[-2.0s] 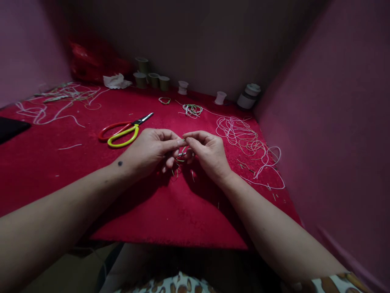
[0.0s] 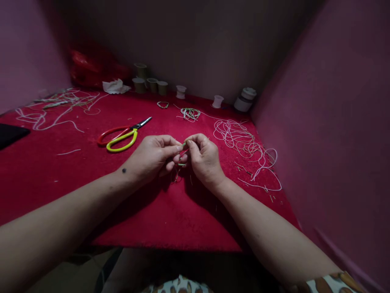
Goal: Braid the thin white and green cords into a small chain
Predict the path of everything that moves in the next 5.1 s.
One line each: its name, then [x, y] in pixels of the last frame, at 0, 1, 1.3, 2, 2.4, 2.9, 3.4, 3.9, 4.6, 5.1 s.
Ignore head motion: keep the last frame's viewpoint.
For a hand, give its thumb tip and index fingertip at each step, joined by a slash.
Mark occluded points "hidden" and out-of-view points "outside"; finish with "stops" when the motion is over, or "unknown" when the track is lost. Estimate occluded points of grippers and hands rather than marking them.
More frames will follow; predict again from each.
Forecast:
white and green braided cord: [182, 156] [177, 160] [176, 163] [179, 160] [177, 162] [178, 162] [178, 160] [179, 162] [180, 160] [176, 165]
left hand: [185, 149]/[181, 151] [185, 150]/[180, 150] [184, 150]/[179, 150] [186, 147]/[182, 150] [186, 149]/[181, 153] [187, 150]/[182, 153] [186, 147]/[181, 152] [184, 148]/[181, 156] [182, 142]/[180, 143] [178, 138]/[175, 136]
right hand: [186, 141]/[186, 144] [182, 145]/[182, 147] [179, 141]/[183, 146] [183, 139]/[183, 145] [183, 140]/[181, 146] [184, 142]/[185, 146] [183, 139]/[184, 144] [180, 143]/[181, 144] [183, 137]/[185, 139] [178, 152]/[178, 152]

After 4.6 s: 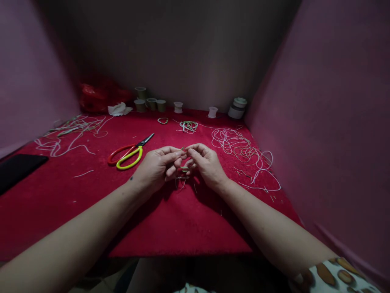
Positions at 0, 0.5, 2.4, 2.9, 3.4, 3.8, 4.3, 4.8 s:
white and green braided cord: [184, 171] [181, 176] [178, 179] stops
right hand: [185, 150]/[187, 151] [181, 164]/[181, 163] [177, 162]/[181, 165] stops

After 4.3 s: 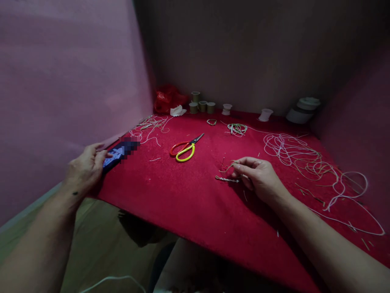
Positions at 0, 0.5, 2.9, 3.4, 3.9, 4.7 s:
white and green braided cord: [229, 179] [229, 180] [216, 180] [217, 181] [218, 180] [228, 182]
left hand: [105, 151]/[106, 145] [86, 156]/[86, 149] unknown
right hand: [231, 164]/[232, 167] [231, 164]/[233, 167] [219, 179]/[224, 188] [221, 176]/[227, 186] [223, 174]/[224, 181] [234, 164]/[235, 170]

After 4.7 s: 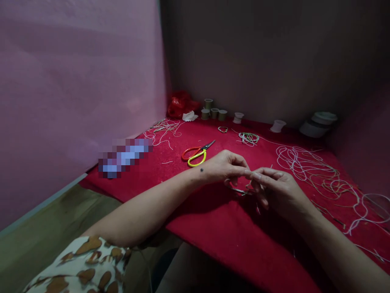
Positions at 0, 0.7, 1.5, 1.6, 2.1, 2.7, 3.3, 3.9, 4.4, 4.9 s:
white and green braided cord: [243, 191] [241, 190] [241, 189] [240, 189] [242, 188] [250, 186] [245, 187] stops
left hand: [253, 173]/[250, 177] [250, 160]/[246, 164] [248, 159]/[241, 167] [245, 158]/[239, 165] [242, 157]/[238, 168] [259, 174]/[253, 180] [245, 165]/[239, 173] [244, 181]/[234, 184] [241, 178]/[228, 186] [239, 186]/[237, 187]
right hand: [251, 174]/[250, 180] [251, 172]/[251, 179] [252, 173]/[252, 180] [252, 172]/[252, 179] [254, 170]/[250, 173] [256, 171]/[250, 165] [251, 172]/[248, 172] [254, 167]/[254, 170] [257, 165]/[258, 169] [260, 165]/[261, 168]

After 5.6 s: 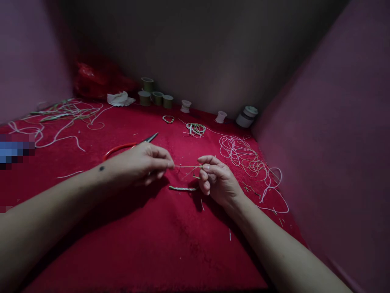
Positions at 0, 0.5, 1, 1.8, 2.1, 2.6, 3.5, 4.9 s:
white and green braided cord: [186, 188] [189, 187] [191, 188] [175, 192] [181, 191] [195, 182] [191, 194] [187, 195]
left hand: [178, 172]/[169, 178] [184, 188]/[173, 195] [188, 199]/[179, 211] [181, 160]/[183, 164] [178, 155]/[178, 158] [195, 178]/[196, 173] unknown
right hand: [203, 167]/[200, 160] [205, 168]/[204, 160] [201, 167]/[201, 161] [181, 185]/[185, 187] [189, 177]/[191, 178] [203, 165]/[206, 165] [198, 167]/[200, 166] [193, 173]/[195, 171]

